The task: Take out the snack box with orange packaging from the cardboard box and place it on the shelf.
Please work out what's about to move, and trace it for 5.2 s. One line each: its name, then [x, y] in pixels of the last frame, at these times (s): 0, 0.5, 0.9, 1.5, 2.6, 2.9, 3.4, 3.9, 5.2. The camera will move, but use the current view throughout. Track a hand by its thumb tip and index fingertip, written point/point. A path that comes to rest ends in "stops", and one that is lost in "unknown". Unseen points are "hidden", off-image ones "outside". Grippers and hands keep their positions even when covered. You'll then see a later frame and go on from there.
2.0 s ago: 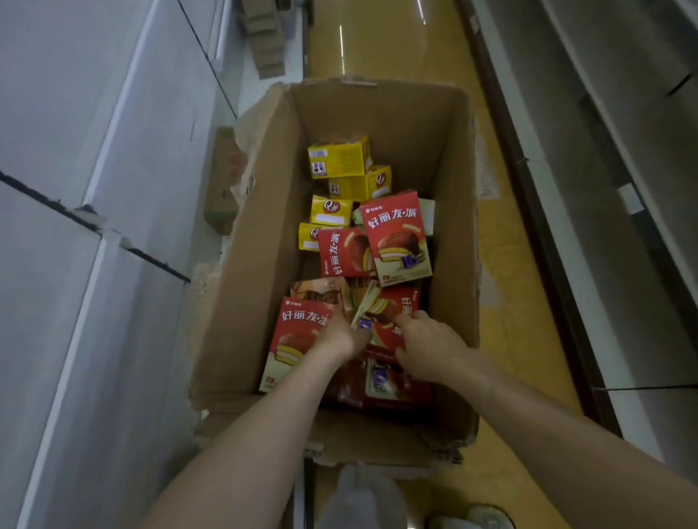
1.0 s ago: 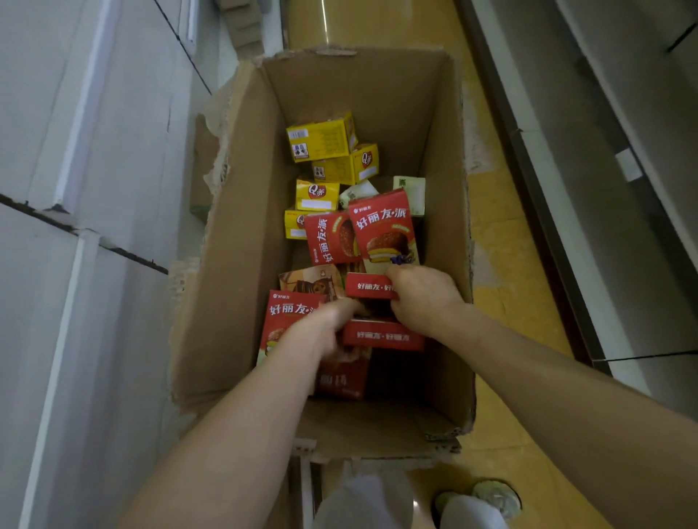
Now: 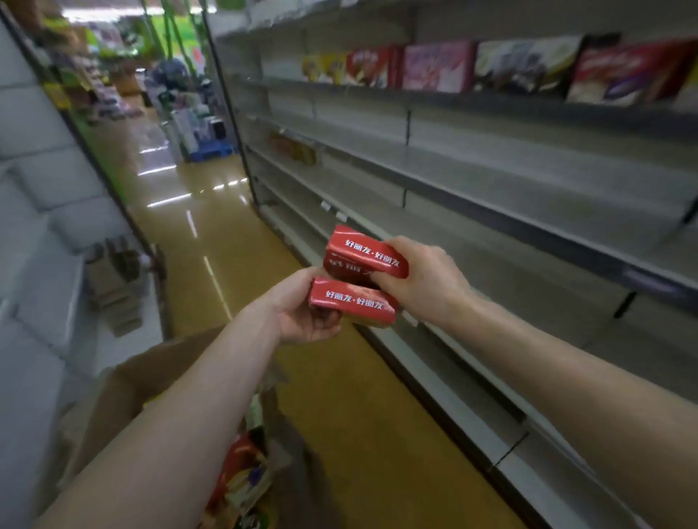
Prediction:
red Choco Pie box: [363, 256] outside hidden hidden hidden hidden hidden hidden hidden
red Choco Pie box: [352, 302] outside outside hidden outside outside outside outside outside
left hand: [341, 275]/[345, 295] [691, 129]/outside outside unknown
right hand: [367, 270]/[371, 244] outside outside unknown

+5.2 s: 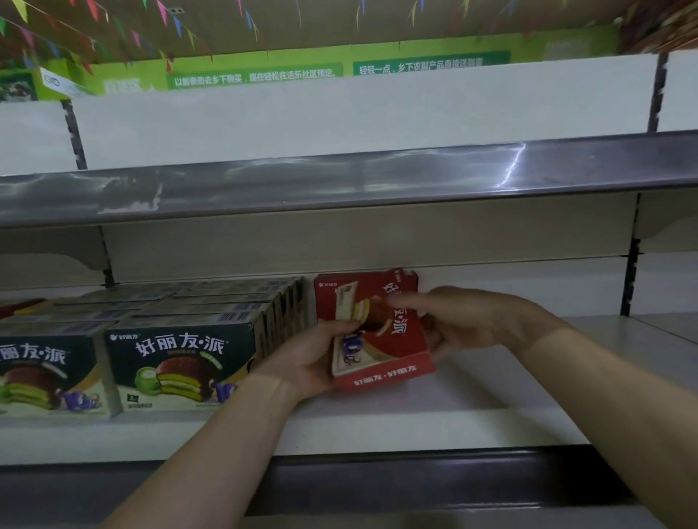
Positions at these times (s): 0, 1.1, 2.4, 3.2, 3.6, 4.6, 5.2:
red Choco Pie box: [377, 333] [367, 312] [370, 311] [376, 314] [382, 317] [293, 398] hidden
left hand: [370, 329]/[376, 329] [361, 327]/[349, 323] [330, 338]/[323, 307] [315, 333]/[327, 319] [309, 344]/[318, 336] outside unknown
right hand: [384, 310]/[385, 328] [385, 317]/[402, 286] [420, 324]/[411, 305] [388, 309]/[372, 307] [380, 337]/[364, 326] outside unknown

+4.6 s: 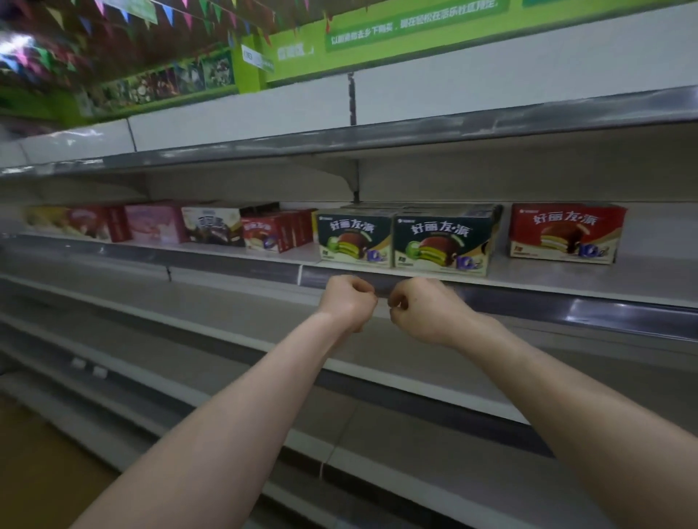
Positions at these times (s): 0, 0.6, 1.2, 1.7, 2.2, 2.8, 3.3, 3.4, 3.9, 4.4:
left hand: [370, 293]/[377, 289] [191, 391]/[203, 387] outside unknown
right hand: [392, 305]/[387, 301] [229, 401]/[228, 409] outside outside outside outside outside outside outside outside

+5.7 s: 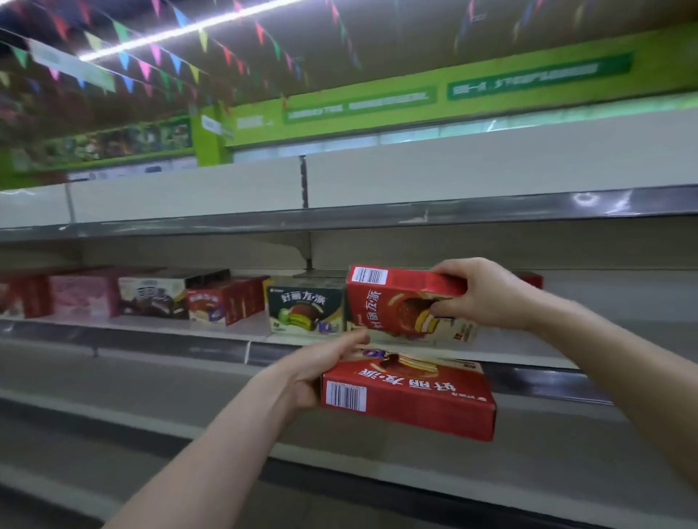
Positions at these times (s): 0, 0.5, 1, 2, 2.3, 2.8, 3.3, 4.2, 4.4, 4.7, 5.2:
red Choco Pie box: [408, 305] [497, 299] [542, 304] [538, 285] [537, 281] [505, 288] [507, 285] [533, 267] stops
larger red Choco Pie box: [409, 387] [493, 358] [542, 363] [522, 352] [531, 362] [527, 349] [523, 346] [553, 339] [542, 333] stops
left hand: [375, 337]/[375, 352] [432, 286]/[460, 332] [493, 307]/[496, 316] [493, 285]/[503, 314] [506, 306]/[503, 327] [499, 325]/[495, 332] [495, 320]/[488, 328] [521, 312]/[517, 319] [515, 308]/[513, 313] [509, 305]/[507, 312] [508, 310]/[508, 311]
right hand: [428, 314]/[422, 286] [522, 325]/[504, 291] [551, 301]/[542, 301] [550, 280]/[554, 286] [543, 280]/[549, 289] [506, 293]/[489, 278] [512, 288]/[502, 267] [580, 297]/[584, 313] [577, 299]/[579, 311] [574, 299]/[590, 305] [583, 304]/[579, 301]

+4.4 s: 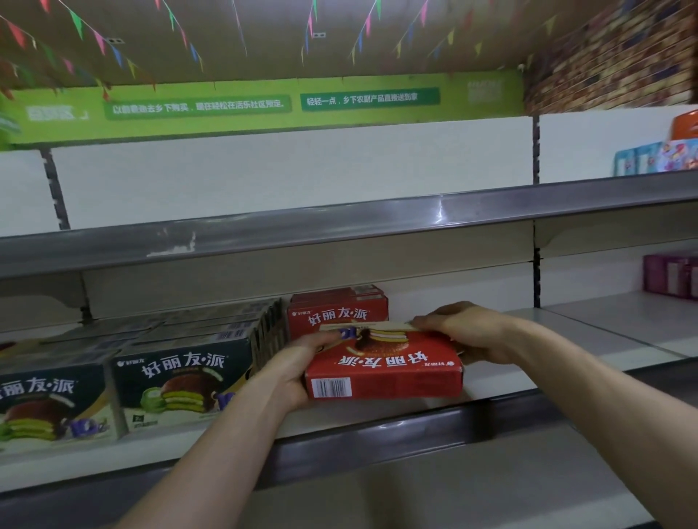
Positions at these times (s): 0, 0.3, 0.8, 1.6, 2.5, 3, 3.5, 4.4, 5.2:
larger red Choco Pie box: [384, 361] [381, 358] [381, 363] [391, 327] [357, 341] [347, 336] [339, 331] hidden hidden
left hand: [349, 344]/[348, 348] [343, 340]/[343, 346] [342, 346]/[346, 344] [397, 343]/[390, 342] [340, 350]/[328, 300] [326, 335]/[328, 288] [327, 316]/[320, 289] outside unknown
right hand: [409, 322]/[414, 333] [406, 323]/[421, 327] [415, 327]/[412, 321] [404, 310]/[400, 328] [377, 362]/[388, 348] [372, 350]/[388, 305] [354, 325]/[345, 290] outside unknown

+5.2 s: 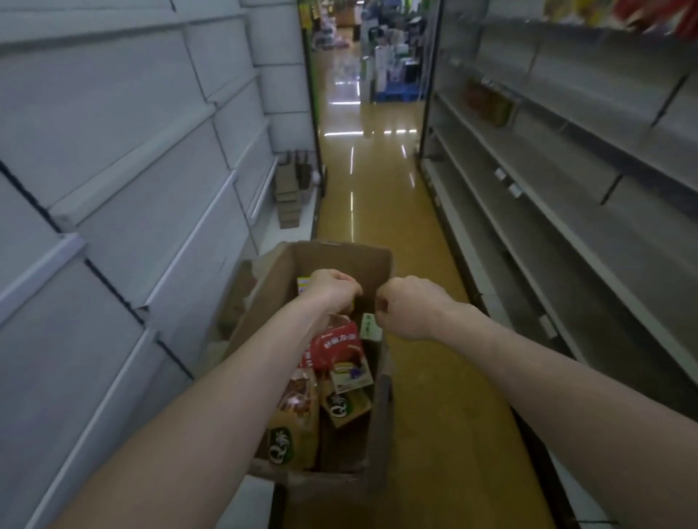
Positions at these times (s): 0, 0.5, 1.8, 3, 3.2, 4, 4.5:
red Choco Pie box: [346, 357] [346, 357] [307, 362] [384, 264] [451, 257] hidden hidden
red Choco Pie box: [313, 354] [313, 354] [338, 351] [437, 274] [522, 274] hidden hidden
left hand: [359, 290]/[362, 287] [305, 341]/[305, 337] [303, 355]/[297, 363] [383, 253]/[385, 271] [452, 241]/[454, 264] unknown
right hand: [376, 311]/[381, 316] [330, 337]/[331, 328] [335, 339]/[338, 329] [434, 254]/[450, 257] [525, 252]/[539, 261] unknown

